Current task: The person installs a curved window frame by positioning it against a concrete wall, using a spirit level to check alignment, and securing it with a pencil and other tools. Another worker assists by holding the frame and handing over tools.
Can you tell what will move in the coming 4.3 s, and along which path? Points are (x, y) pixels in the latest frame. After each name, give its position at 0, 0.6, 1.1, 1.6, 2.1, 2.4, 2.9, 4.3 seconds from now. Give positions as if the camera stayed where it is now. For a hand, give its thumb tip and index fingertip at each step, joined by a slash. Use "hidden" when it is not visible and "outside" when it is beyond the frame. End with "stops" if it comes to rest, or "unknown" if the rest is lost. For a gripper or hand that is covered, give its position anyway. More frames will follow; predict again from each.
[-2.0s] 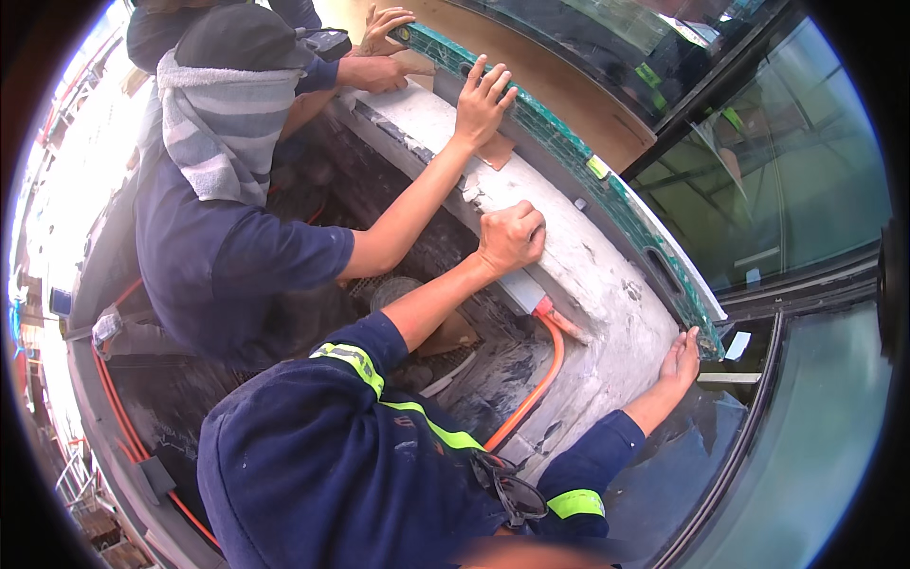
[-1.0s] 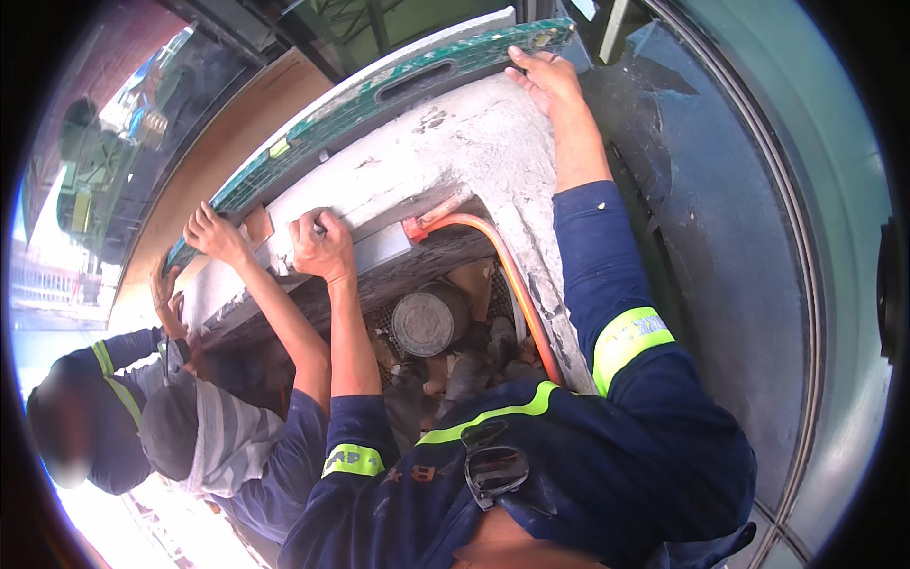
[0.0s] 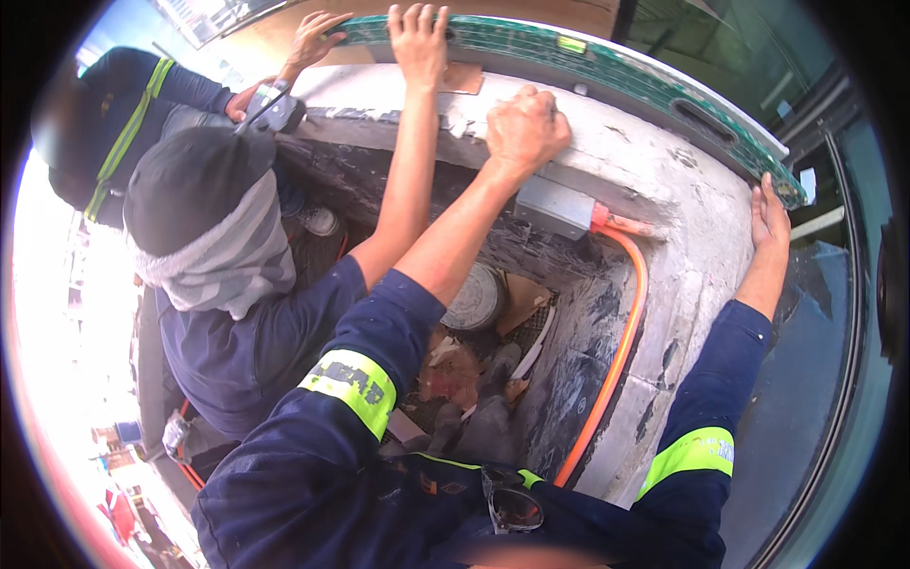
green spirit level: (583, 60) (594, 53) (586, 55) (577, 61) (586, 60) (573, 52) (589, 45) (572, 101)
left hand: (554, 117)/(543, 113) (558, 112)/(549, 108) (425, 42)/(427, 31) (481, 64)/(487, 51) (547, 110)/(540, 105) (538, 104)/(537, 102) (603, 94)/(635, 61) (633, 164)/(664, 117)
right hand: (766, 176)/(767, 175) (770, 174)/(773, 175) (769, 174)/(768, 176) (766, 175)/(766, 180) (758, 172)/(763, 173) (759, 165)/(760, 168) (755, 156)/(755, 161) (805, 207)/(801, 199)

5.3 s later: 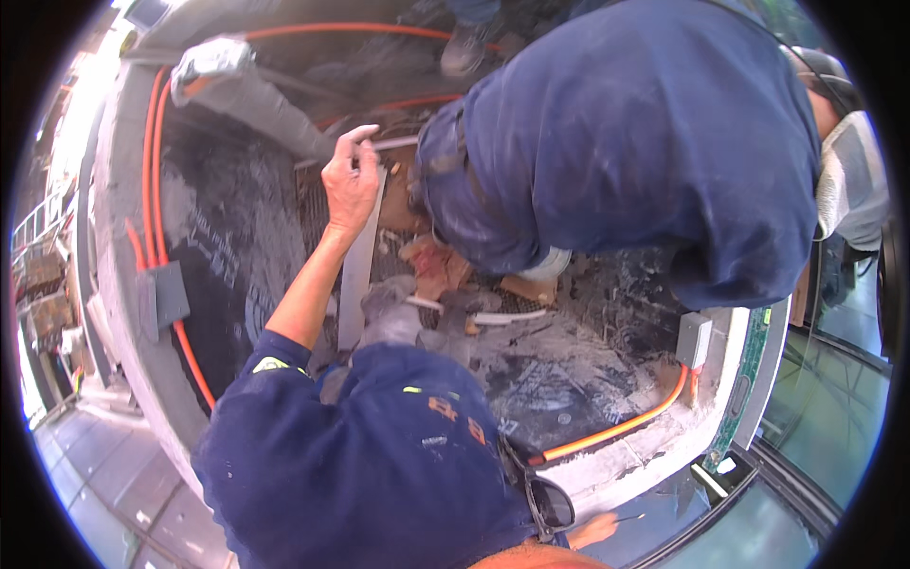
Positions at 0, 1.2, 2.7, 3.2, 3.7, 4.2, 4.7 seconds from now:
green spirit level: (754, 356) (754, 356) (754, 356) (754, 356) (754, 356) (754, 356) (729, 358)
orange and black tape measure: hidden hidden (704, 480) (702, 487) (744, 482) (801, 443) (869, 386)
black pencil: (623, 519) (583, 513) (690, 488) (683, 498) (726, 491) (677, 520) hidden
left hand: (367, 146)/(371, 131) outside (713, 482)/(717, 463) (692, 485)/(702, 483) (738, 477)/(739, 471) (828, 347)/(826, 334) (858, 395)/(865, 375)
right hand: (616, 517)/(612, 519) (580, 511)/(568, 515) (690, 489)/(700, 485) (680, 499)/(682, 491) (715, 493)/(720, 488) (690, 509)/(690, 504) (701, 460)/(688, 458)

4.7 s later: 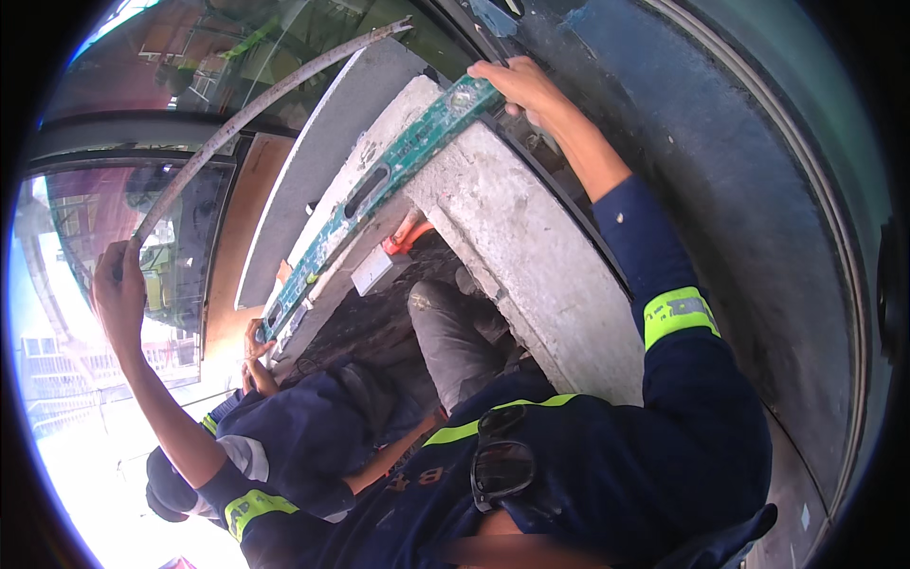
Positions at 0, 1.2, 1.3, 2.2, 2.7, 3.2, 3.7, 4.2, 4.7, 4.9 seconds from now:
green spirit level: (348, 216) (421, 229) stops
orange and black tape measure: (121, 267) (366, 31) (367, 33) (372, 30) (372, 31) (373, 31) (357, 33) (277, 28) (286, 28) (290, 28)
black pencil: hidden (568, 198) (567, 198) (568, 196) (568, 195) (504, 46) (430, 40) stops
left hand: (131, 244)/(132, 251) (364, 27)/(359, 28) (367, 28)/(360, 28) (370, 23)/(366, 22) (370, 24)/(364, 25) (369, 25)/(364, 26) (364, 31)/(362, 25) (316, 8)/(303, 10) (316, 6)/(313, 2) (319, 7)/(316, 2)
right hand: (470, 68)/(492, 88) (547, 224)/(536, 215) (546, 224)/(535, 216) (548, 219)/(537, 213) (549, 219)/(538, 215) (493, 69)/(486, 71) (415, 60)/(420, 58) (415, 70)/(422, 67) stops

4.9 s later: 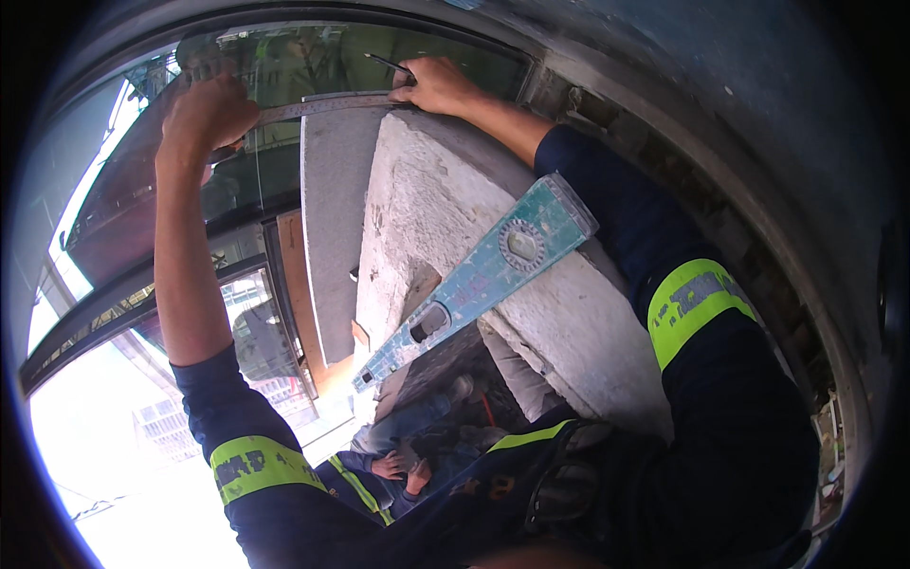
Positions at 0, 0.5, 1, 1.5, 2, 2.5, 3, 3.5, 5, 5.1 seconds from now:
orange and black tape measure: (227, 141) (250, 129) (283, 117) (323, 100) (328, 93) stops
black pencil: (390, 64) (388, 63) (392, 67) (399, 67) (157, 307) (258, 455) (324, 513) (361, 538) (390, 532) (390, 532)
left hand: (233, 113)/(234, 101) (250, 114)/(251, 115) (282, 106)/(279, 106) (309, 104)/(308, 94) stops
right hand: (390, 99)/(399, 86) (390, 99)/(400, 84) (390, 98)/(401, 82) (397, 94)/(408, 81) (248, 429)/(295, 370) unknown

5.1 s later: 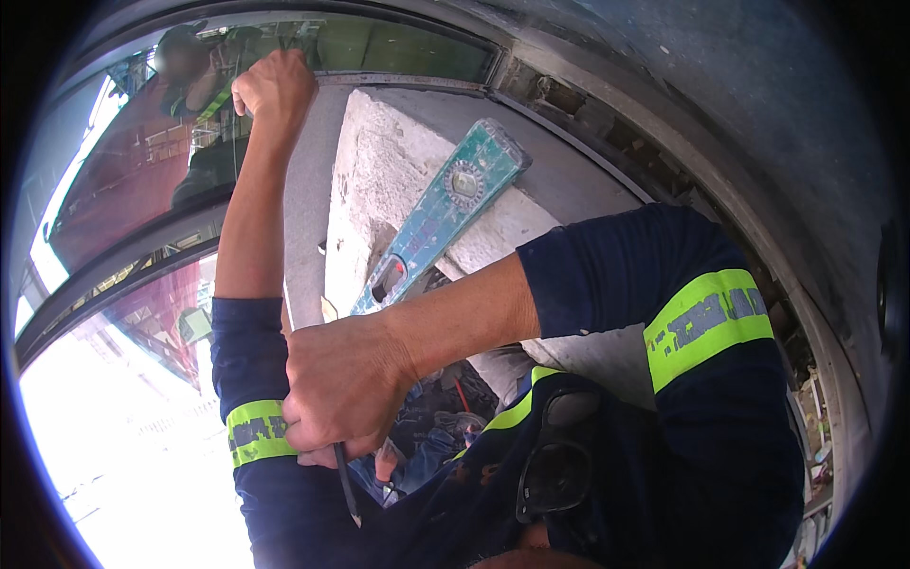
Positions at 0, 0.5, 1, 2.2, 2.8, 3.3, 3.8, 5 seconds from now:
green spirit level: (405, 255) (405, 255) (405, 255) (405, 255) (405, 255) (405, 255) (405, 255) (436, 237)
orange and black tape measure: (304, 77) (304, 78) (305, 78) (304, 79) (306, 79) (284, 79) (209, 292) (670, 255)
black pencil: (347, 482) (348, 483) (348, 482) (348, 481) (346, 484) (356, 466) (367, 338) (648, 268)
left hand: (291, 80)/(289, 75) (292, 79)/(290, 74) (292, 79)/(290, 77) (294, 77)/(290, 75) (294, 77)/(290, 73) (274, 81)/(268, 73) (225, 277)/(202, 287) (391, 319)/(357, 292)
right hand: (321, 461)/(333, 424) (322, 462)/(333, 425) (324, 459)/(335, 422) (326, 459)/(337, 420) (330, 456)/(338, 419) (330, 435)/(343, 401) (333, 325)/(333, 320) (643, 293)/(633, 229)

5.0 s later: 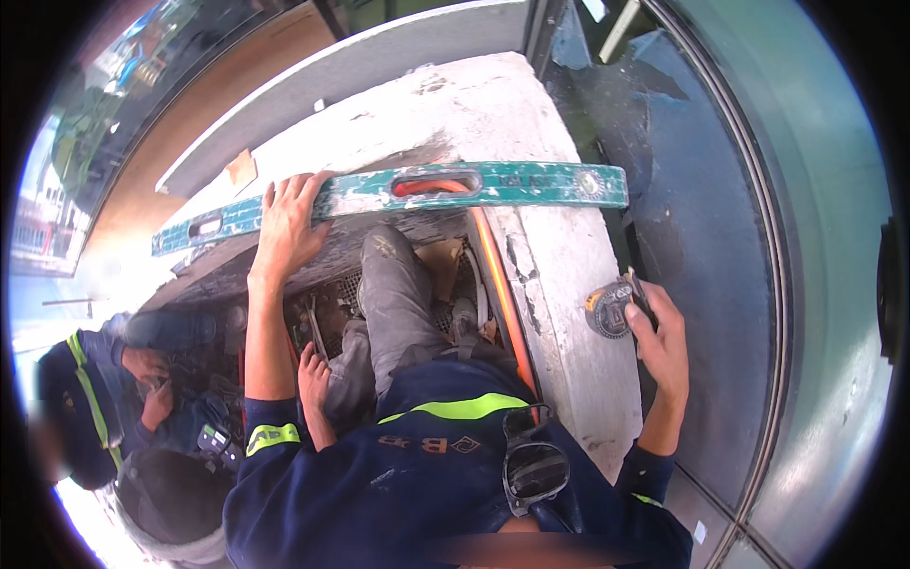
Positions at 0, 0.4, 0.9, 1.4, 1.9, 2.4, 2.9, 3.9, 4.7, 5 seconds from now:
green spirit level: (384, 191) (374, 146) (320, 67) (321, 63) (331, 80) (333, 77) (333, 77) (317, 84) (358, 121) (351, 180)
left hand: (327, 226)/(327, 171) (305, 186)/(304, 133) (286, 105)/(271, 65) (279, 116)/(293, 63) (294, 102)/(314, 59) (292, 101)/(308, 55) (287, 104)/(298, 55) (283, 110)/(293, 60) (321, 133)/(346, 80) (378, 172)/(393, 112)
right hand: (634, 309)/(637, 275) (611, 141)/(630, 116) (528, 16)/(536, 11) (545, 17)/(532, 19) (549, 34)/(550, 33) (548, 36)/(550, 39) (549, 36)/(552, 39) (544, 31)/(539, 35) (614, 40)/(594, 32) (625, 43)/(611, 38)

